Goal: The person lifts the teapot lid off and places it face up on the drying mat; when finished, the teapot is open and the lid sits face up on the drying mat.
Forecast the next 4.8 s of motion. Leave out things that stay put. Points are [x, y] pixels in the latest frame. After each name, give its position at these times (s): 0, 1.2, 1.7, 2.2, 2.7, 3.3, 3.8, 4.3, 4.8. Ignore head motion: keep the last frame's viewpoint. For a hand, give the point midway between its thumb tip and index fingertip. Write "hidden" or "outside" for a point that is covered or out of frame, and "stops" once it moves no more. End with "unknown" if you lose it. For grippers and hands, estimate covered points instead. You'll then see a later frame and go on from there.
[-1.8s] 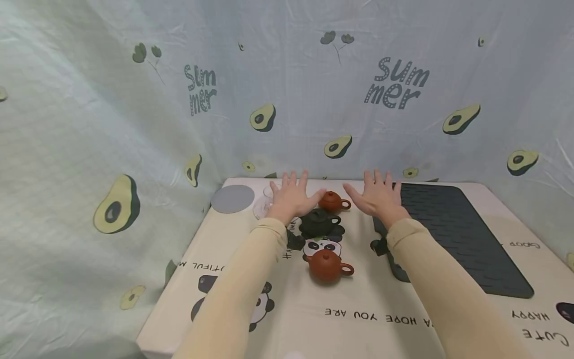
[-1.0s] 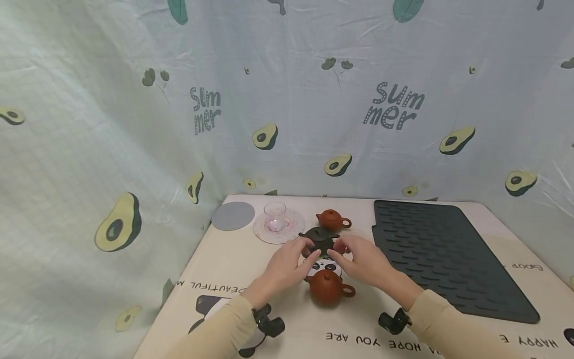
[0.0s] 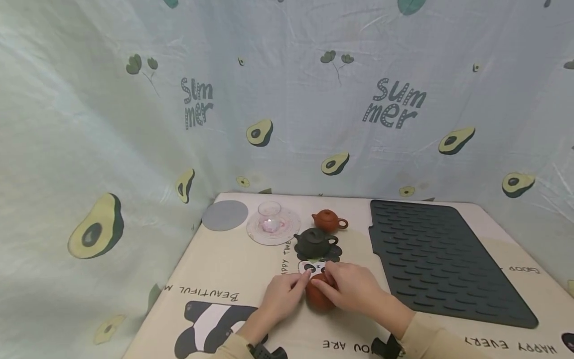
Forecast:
larger red clay teapot lid: [321, 280] [330, 270] [335, 273] [341, 269] [347, 265] [355, 261] [359, 256] [365, 254] [376, 250]
right hand: [320, 283] [330, 264] [328, 260] [332, 256] [344, 251] [348, 251] [355, 245] [359, 243] [364, 248]

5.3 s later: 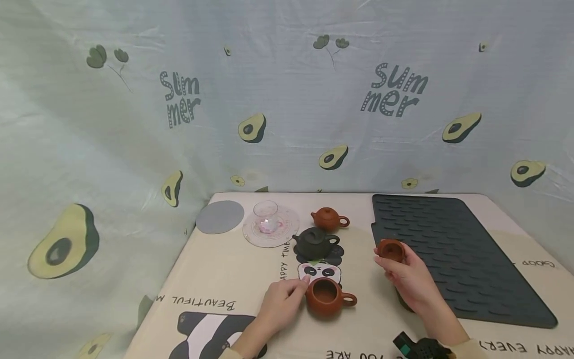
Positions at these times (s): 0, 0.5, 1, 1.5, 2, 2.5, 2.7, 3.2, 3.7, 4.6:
larger red clay teapot lid: [391, 251] [402, 250] [408, 247] [425, 245] [435, 238] [446, 235] [449, 234] [466, 237] [478, 244] [481, 247]
right hand: [376, 248] [388, 246] [399, 243] [416, 241] [434, 236] [447, 232] [450, 233] [469, 238] [486, 246] [490, 250]

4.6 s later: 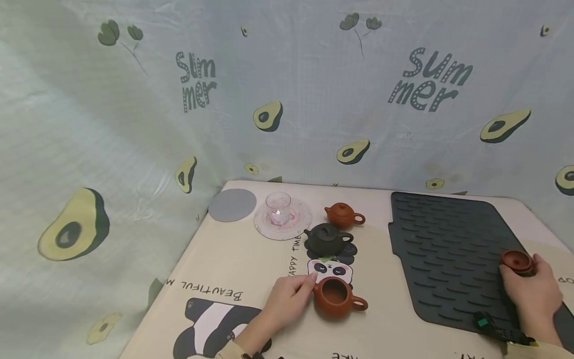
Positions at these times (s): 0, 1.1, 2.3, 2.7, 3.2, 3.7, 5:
left hand: [307, 286] [310, 284] [302, 276] [299, 251] [301, 226] [300, 227] [299, 234]
right hand: [525, 264] [531, 262] [457, 231] [395, 216] [336, 224] [325, 226] [319, 232]

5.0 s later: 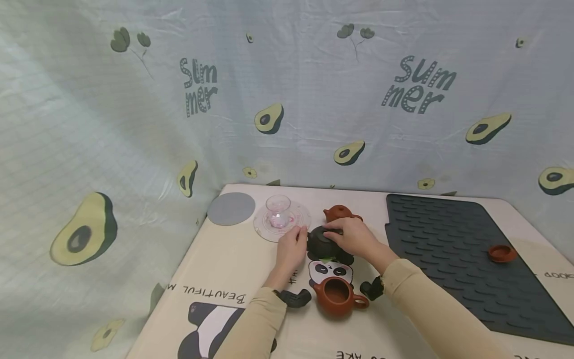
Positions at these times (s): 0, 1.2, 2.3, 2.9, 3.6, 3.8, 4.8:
dark green teapot lid: [322, 234] [327, 232] [339, 227] [345, 230] [355, 229] stops
right hand: [320, 231] [324, 229] [338, 224] [345, 225] [353, 220] [354, 219] [360, 221]

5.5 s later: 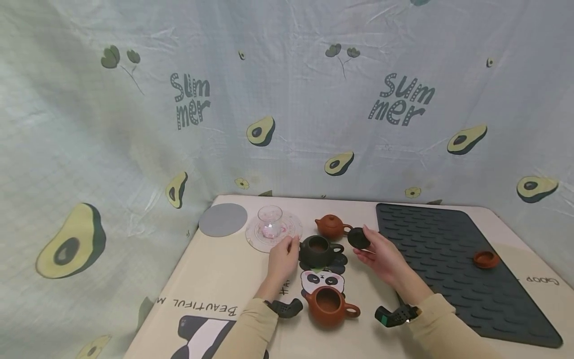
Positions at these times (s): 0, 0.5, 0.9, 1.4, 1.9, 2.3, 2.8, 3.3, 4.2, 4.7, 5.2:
dark green teapot lid: [358, 238] [364, 238] [369, 239] [374, 238] [381, 242] [392, 243] [405, 242] [417, 244] [438, 252] [447, 256] [448, 257]
right hand: [358, 228] [358, 233] [360, 240] [362, 239] [373, 239] [386, 240] [399, 239] [413, 240] [434, 247] [445, 253] [446, 255]

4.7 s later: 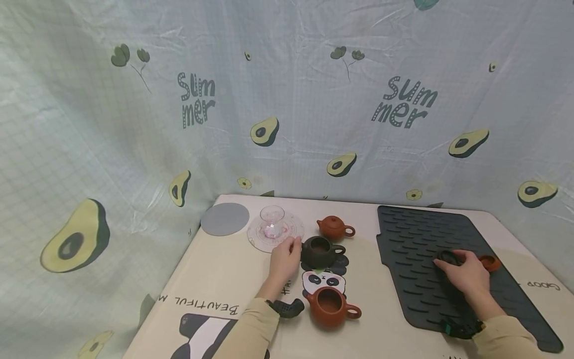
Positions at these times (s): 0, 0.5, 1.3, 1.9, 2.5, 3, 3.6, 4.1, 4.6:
smaller red clay teapot lid: [332, 220] [332, 220] [332, 220] [332, 220] [329, 222] [330, 223] [331, 224] [339, 215] [343, 215]
left hand: [295, 244] [295, 245] [298, 230] [307, 222] [311, 222] [312, 222] [312, 226] stops
right hand: [446, 256] [447, 257] [393, 217] [336, 215] [325, 219] [326, 219] [327, 219] [337, 210] [342, 210]

